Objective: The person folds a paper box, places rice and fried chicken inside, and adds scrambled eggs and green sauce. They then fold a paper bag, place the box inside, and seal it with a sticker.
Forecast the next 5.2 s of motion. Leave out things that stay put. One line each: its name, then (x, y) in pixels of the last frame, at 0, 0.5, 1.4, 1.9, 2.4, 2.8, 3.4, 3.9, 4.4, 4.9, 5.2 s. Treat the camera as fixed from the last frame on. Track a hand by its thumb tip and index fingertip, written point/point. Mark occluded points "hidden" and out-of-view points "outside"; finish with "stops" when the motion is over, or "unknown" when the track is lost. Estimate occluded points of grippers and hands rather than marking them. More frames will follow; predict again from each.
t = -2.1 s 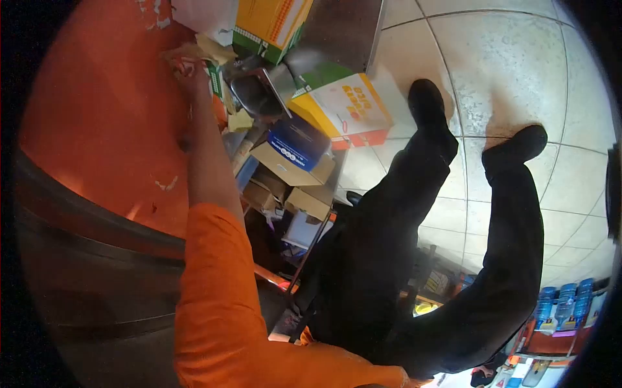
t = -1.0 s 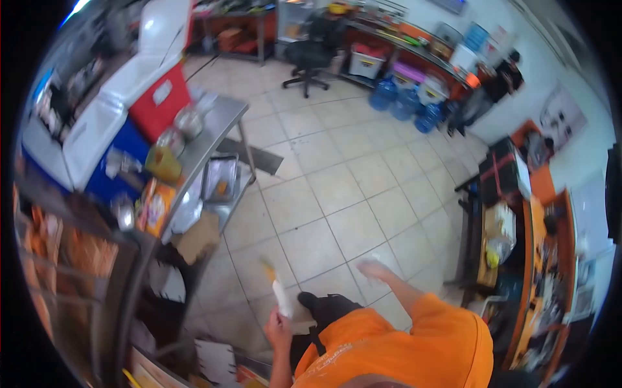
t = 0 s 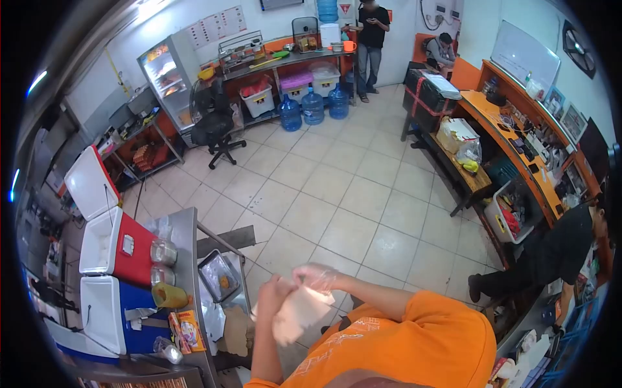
white and yellow foldable paper box: (299, 310) (344, 234) (356, 217) (387, 195) (425, 193) (427, 206) (418, 196) (410, 190) (408, 177) (403, 174) (385, 167)
left hand: (293, 287)/(280, 278) (333, 223)/(333, 224) (344, 205)/(341, 201) (380, 183)/(377, 180) (392, 179)/(389, 179) (398, 176)/(403, 173) (395, 164)/(394, 155) (403, 161)/(402, 163) (412, 170)/(410, 169) (414, 167)/(409, 162) (406, 170)/(402, 166)
right hand: (300, 286)/(300, 283) (343, 223)/(341, 219) (376, 209)/(370, 197) (386, 188)/(387, 173) (408, 181)/(401, 171) (412, 180)/(410, 179) (411, 162)/(414, 167) (414, 163)/(413, 167) (420, 163)/(417, 164) (416, 166)/(413, 165) (410, 174)/(409, 164)

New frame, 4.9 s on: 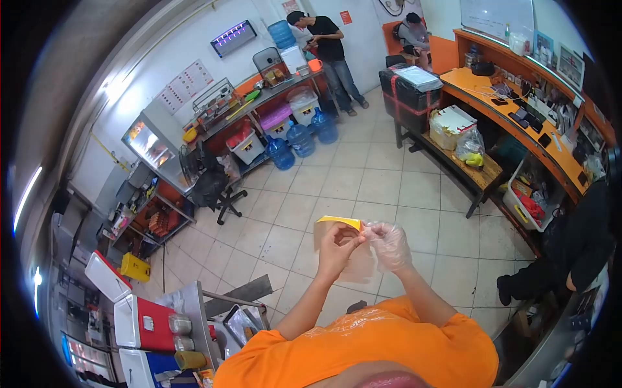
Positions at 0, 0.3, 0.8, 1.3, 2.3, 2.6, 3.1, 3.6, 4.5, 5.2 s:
white and yellow foldable paper box: (350, 248) (329, 243) (344, 233) (369, 228) (391, 280) (371, 268) (373, 272) (363, 271) (362, 287) (368, 288)
left hand: (362, 237)/(358, 229) (358, 238)/(355, 230) (378, 262)/(384, 261) (344, 246)/(344, 247) (356, 266)/(354, 267) (365, 248)/(364, 249) (360, 261)/(358, 259) (347, 259)/(341, 259) (367, 268)/(364, 263) (372, 262)/(374, 262)
right hand: (367, 234)/(364, 232) (359, 245)/(358, 231) (389, 232)/(384, 232) (367, 255)/(358, 250) (384, 266)/(383, 262) (373, 259)/(373, 257) (367, 259)/(366, 256) (383, 257)/(381, 243) (385, 261)/(378, 260) (375, 264)/(379, 258)

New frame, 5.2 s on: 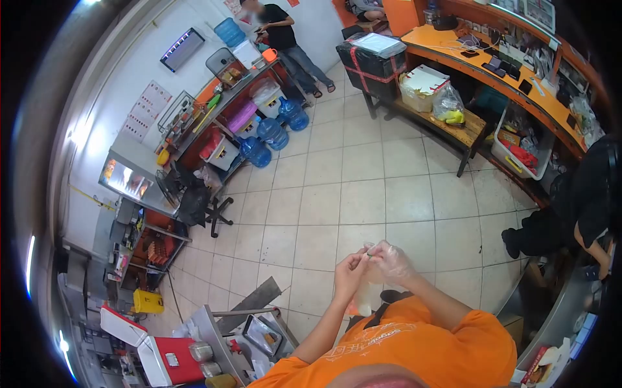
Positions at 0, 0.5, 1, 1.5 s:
white and yellow foldable paper box: (367, 286) (362, 278) (396, 241) (281, 274)
left hand: (366, 257)/(368, 256) (355, 258)/(351, 250) (366, 241)/(363, 231) (261, 283)/(257, 281)
right hand: (370, 261)/(372, 253) (378, 258)/(380, 248) (374, 231)/(370, 221) (262, 263)/(267, 259)

